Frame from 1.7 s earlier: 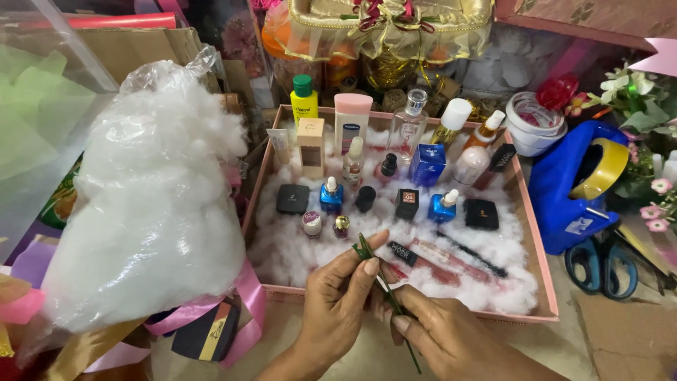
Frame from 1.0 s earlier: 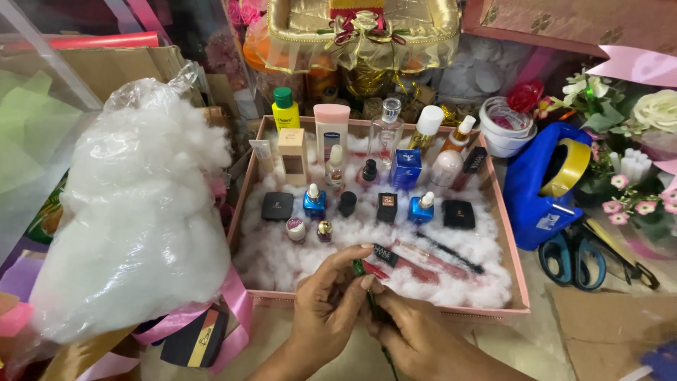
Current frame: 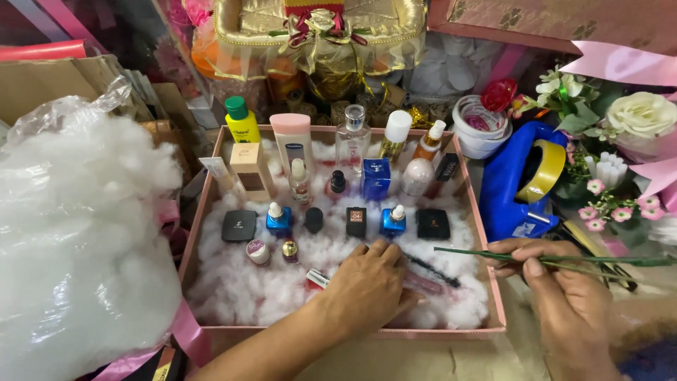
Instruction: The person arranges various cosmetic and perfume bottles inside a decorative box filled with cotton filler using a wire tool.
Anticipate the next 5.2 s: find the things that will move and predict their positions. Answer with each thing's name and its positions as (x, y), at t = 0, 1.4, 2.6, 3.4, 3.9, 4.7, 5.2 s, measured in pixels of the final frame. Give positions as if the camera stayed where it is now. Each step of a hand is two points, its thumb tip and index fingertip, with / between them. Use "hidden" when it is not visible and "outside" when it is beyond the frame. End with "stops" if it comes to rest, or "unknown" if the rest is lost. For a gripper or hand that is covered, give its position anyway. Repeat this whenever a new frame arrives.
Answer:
bunch of green floral wire stems: (545, 258) (481, 353) (571, 282) (590, 279) (590, 278) (598, 279) (605, 278)
left hand: (416, 294)/(398, 270) (419, 299)/(406, 278) (409, 271)/(407, 259) (439, 272)/(437, 267) (446, 273)/(445, 270) (460, 289)/(464, 291) (459, 307)/(452, 307)
right hand: (530, 264)/(519, 258) (459, 361)/(460, 352) (564, 289)/(554, 271) (585, 284)/(573, 270) (585, 283)/(576, 269) (597, 284)/(586, 268) (612, 282)/(602, 266)

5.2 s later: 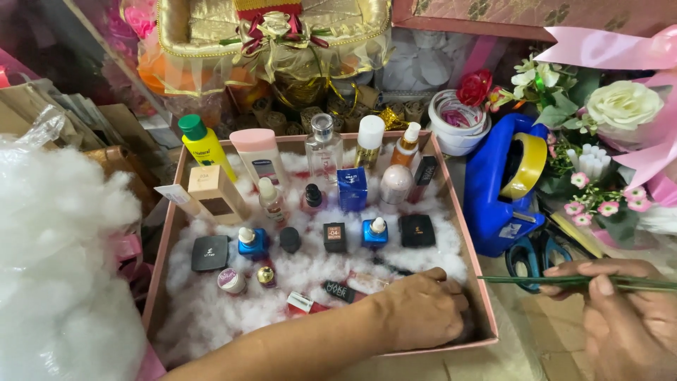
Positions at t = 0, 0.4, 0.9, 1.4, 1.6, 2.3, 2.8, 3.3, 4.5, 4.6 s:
bunch of green floral wire stems: (592, 282) (595, 279) (598, 283) (578, 258) (553, 220) (556, 221) (558, 227) (481, 258) (511, 257) (475, 265)
left hand: (447, 321)/(441, 321) (461, 331)/(464, 328) (479, 370)/(475, 331) (441, 327)/(449, 322) (445, 323)/(458, 315) (438, 313)/(432, 308) (433, 313)/(430, 302) (426, 328)/(434, 330) (437, 319)/(432, 311) (441, 319)/(445, 304)
right hand: (600, 285)/(589, 269) (607, 284)/(595, 264) (609, 287)/(595, 269) (582, 259)/(563, 243) (525, 227)/(508, 232) (529, 227)/(524, 218) (536, 234)/(531, 224) (473, 275)/(466, 271) (497, 278)/(494, 270) (472, 284)/(472, 278)

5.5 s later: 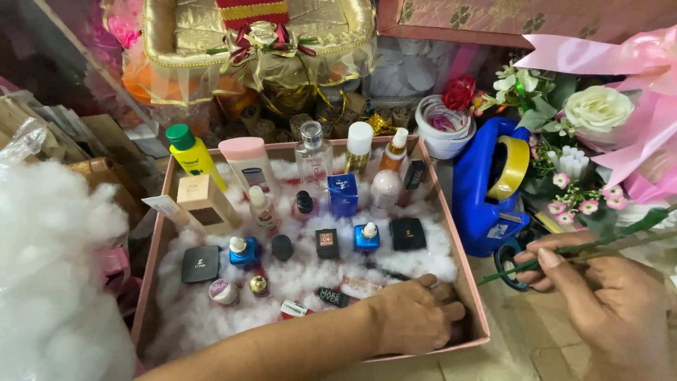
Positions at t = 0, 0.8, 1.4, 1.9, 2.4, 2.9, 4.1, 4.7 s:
left hand: (439, 330)/(436, 326) (435, 288)/(437, 283) (431, 264)/(432, 253) (425, 239)/(419, 229) (423, 233)/(415, 228) (423, 232)/(416, 228) (428, 265)/(425, 221) (402, 290)/(392, 274)

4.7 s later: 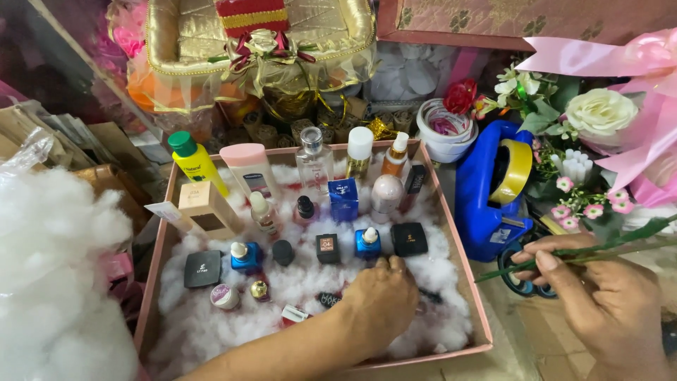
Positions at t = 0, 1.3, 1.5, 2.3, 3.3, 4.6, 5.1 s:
bunch of green floral wire stems: (566, 254) (558, 255) (556, 255) (555, 255) (483, 280) (483, 289) (488, 286)
left hand: (404, 299)/(394, 283) (421, 301)/(429, 296) (429, 303)/(434, 301) (414, 288)/(418, 287) (396, 319)/(397, 312) (449, 379)/(428, 341) outside/(441, 348)
right hand: (545, 263)/(533, 260) (544, 261)/(535, 256) (540, 263)/(531, 254) (539, 263)/(529, 256) (463, 296)/(449, 290) (479, 302)/(475, 312) (480, 305)/(471, 304)

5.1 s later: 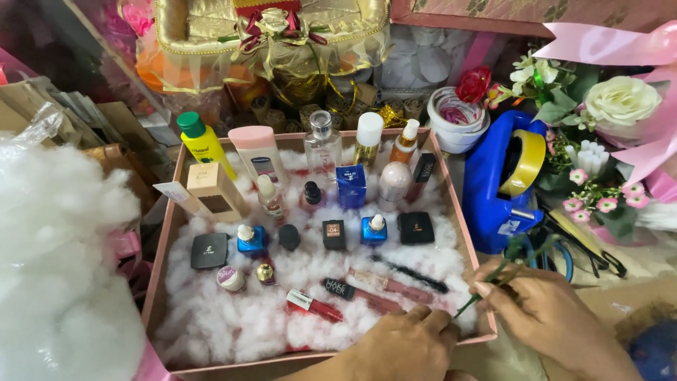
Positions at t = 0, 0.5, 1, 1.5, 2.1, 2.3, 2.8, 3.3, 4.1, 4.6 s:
bunch of green floral wire stems: (497, 275) (510, 277) (546, 280) (498, 250) (473, 241) (470, 248) (470, 244) (471, 241) (472, 242) (493, 241)
left hand: (467, 372)/(447, 334) (468, 363)/(451, 331) (443, 316)/(416, 270) (416, 312)/(382, 295) (417, 307)/(385, 286) (417, 309)/(384, 286) (410, 303)/(387, 279) (416, 306)/(378, 288) (406, 310)/(389, 279) (409, 301)/(387, 266)
right hand: (489, 294)/(479, 292) (500, 288)/(495, 280) (520, 282)/(515, 287) (467, 255)/(454, 252) (446, 242)/(438, 241) (445, 252)/(437, 246) (444, 248)/(437, 245) (448, 245)/(443, 241) (448, 246)/(445, 242) (471, 243)/(464, 237)

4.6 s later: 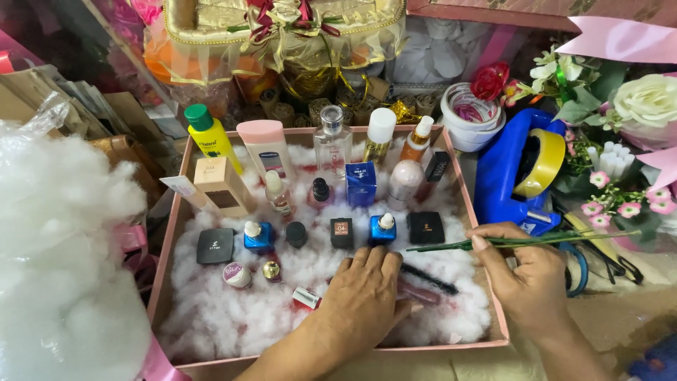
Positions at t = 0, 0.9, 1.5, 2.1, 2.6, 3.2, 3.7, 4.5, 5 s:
bunch of green floral wire stems: (505, 242) (507, 247) (488, 266) (473, 275) (479, 269) (505, 273) (496, 273) (492, 245) (504, 239)
left hand: (415, 302)/(392, 266) (404, 296)/(382, 277) (410, 299)/(379, 280) (406, 301)/(382, 280) (406, 301)/(385, 278) (426, 309)/(397, 286) (429, 311)/(396, 285) (435, 324)/(407, 263) (436, 325)/(408, 265)
right hand: (481, 244)/(474, 238) (482, 248)/(474, 244) (458, 267)/(452, 263) (442, 279)/(435, 275) (453, 275)/(452, 279) (484, 278)/(474, 280) (474, 282)/(469, 283) (474, 256)/(464, 255) (484, 248)/(475, 251)

